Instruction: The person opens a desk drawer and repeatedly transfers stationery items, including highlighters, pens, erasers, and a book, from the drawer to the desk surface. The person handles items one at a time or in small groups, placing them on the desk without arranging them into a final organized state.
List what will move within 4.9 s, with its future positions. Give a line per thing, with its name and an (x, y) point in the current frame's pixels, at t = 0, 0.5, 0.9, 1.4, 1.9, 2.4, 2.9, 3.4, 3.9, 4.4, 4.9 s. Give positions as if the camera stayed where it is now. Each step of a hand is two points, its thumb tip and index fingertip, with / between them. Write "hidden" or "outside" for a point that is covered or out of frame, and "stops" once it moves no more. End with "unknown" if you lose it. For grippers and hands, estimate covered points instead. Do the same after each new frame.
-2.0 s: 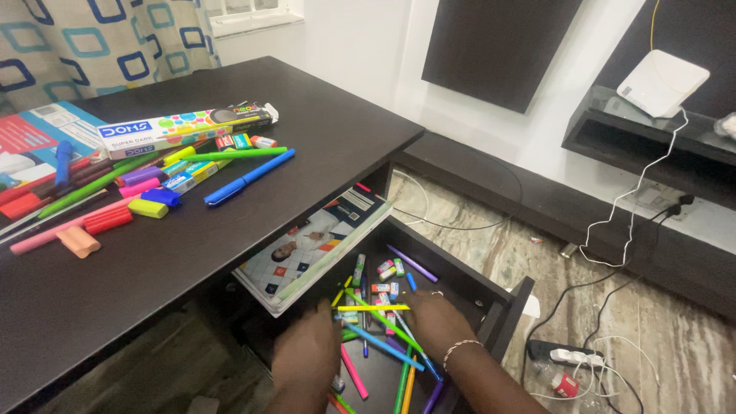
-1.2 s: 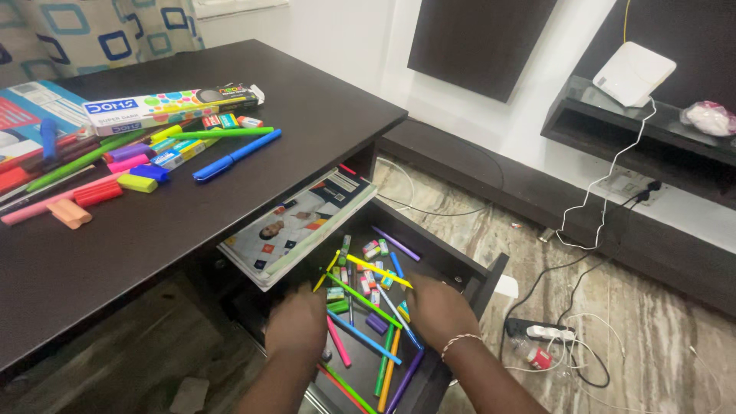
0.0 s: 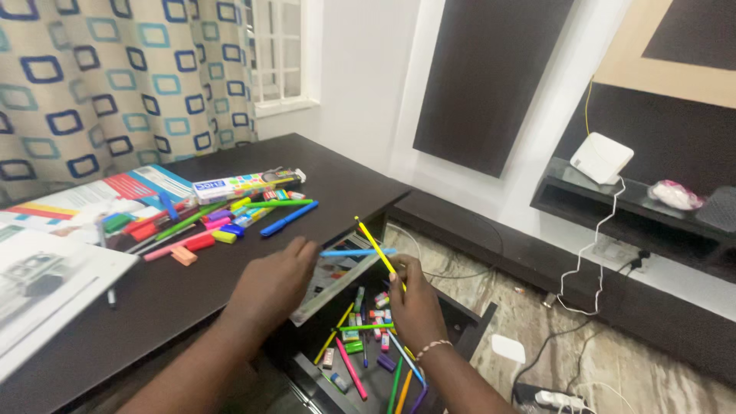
yellow pencil: (378, 250) (293, 251) (283, 243) (266, 225) (262, 227) (257, 228) (257, 224) (257, 221) (257, 217) (262, 227) (262, 227)
light blue pencil: (357, 253) (254, 225) (255, 225) (252, 218) (258, 206) (260, 203) (262, 198) (264, 199) (261, 220) stops
lime green sketch pen: (279, 204) (279, 204) (279, 204) (316, 203) (378, 288) stops
left hand: (310, 274)/(308, 257) (216, 248)/(211, 243) (215, 248)/(209, 243) (233, 248)/(229, 238) (235, 233)/(234, 226) (241, 226)/(234, 222) (242, 224)/(235, 222) (248, 226)/(238, 219) (245, 228)/(238, 228) (267, 247)/(258, 246) (347, 305)/(354, 281)
right hand: (392, 276)/(396, 261) (310, 259)/(305, 247) (292, 253)/(293, 241) (259, 242)/(276, 226) (251, 232)/(272, 204) (257, 222)/(270, 204) (255, 219)/(264, 215) (254, 222)/(263, 211) (260, 250)/(268, 221) (277, 274)/(281, 241) (359, 318)/(357, 303)

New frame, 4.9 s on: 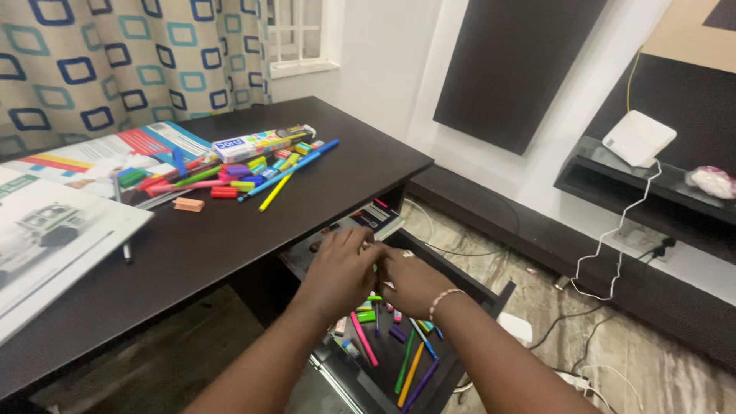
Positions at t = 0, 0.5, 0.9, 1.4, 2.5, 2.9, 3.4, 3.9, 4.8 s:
lime green pencil: hidden (397, 294) (397, 294) (397, 294) (400, 299) (400, 307) stops
dark green pencil: (405, 361) (405, 361) (405, 361) (405, 361) (405, 361) (414, 373) (395, 359) (391, 317) (413, 298)
blue sketch pen: (428, 295) (428, 295) (428, 295) (447, 311) (465, 317) (465, 316) (467, 313) (467, 313) hidden
small white eraser: (340, 325) hidden hidden hidden hidden hidden hidden hidden (357, 298)
left hand: (373, 273)/(380, 249) (365, 341)/(354, 293) (367, 358)/(357, 296) (358, 344)/(355, 305) (353, 310)/(354, 313) (354, 313)/(357, 314) (353, 313)/(355, 312) (354, 311)/(356, 311) (355, 303)/(354, 294)
right hand: (382, 288)/(380, 273) (422, 350)/(435, 299) (416, 380)/(437, 307) (418, 381)/(436, 313) (427, 359)/(421, 333) (429, 351)/(427, 347) (423, 374)/(420, 354) (416, 340)/(421, 335) (438, 307)/(440, 311)

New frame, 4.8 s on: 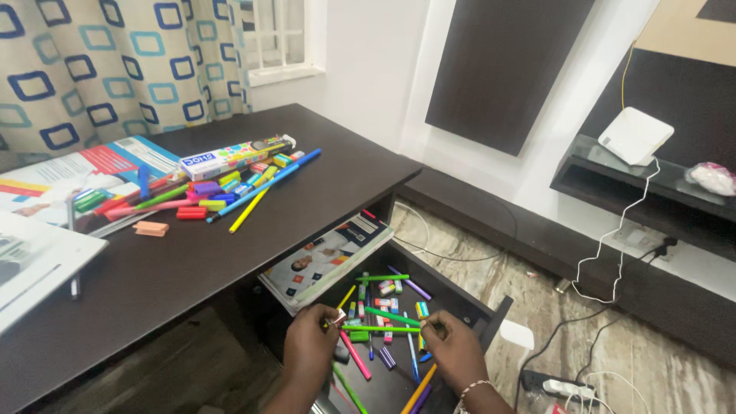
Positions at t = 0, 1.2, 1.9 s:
dark green pencil: (396, 317) (251, 220) (124, 206)
small white eraser: (337, 319) hidden (74, 208)
left hand: (334, 323)/(333, 314) (119, 198)/(117, 188) (78, 208)/(90, 202)
right hand: (423, 325)/(426, 329) (314, 214)/(311, 214) (179, 198)/(187, 195)

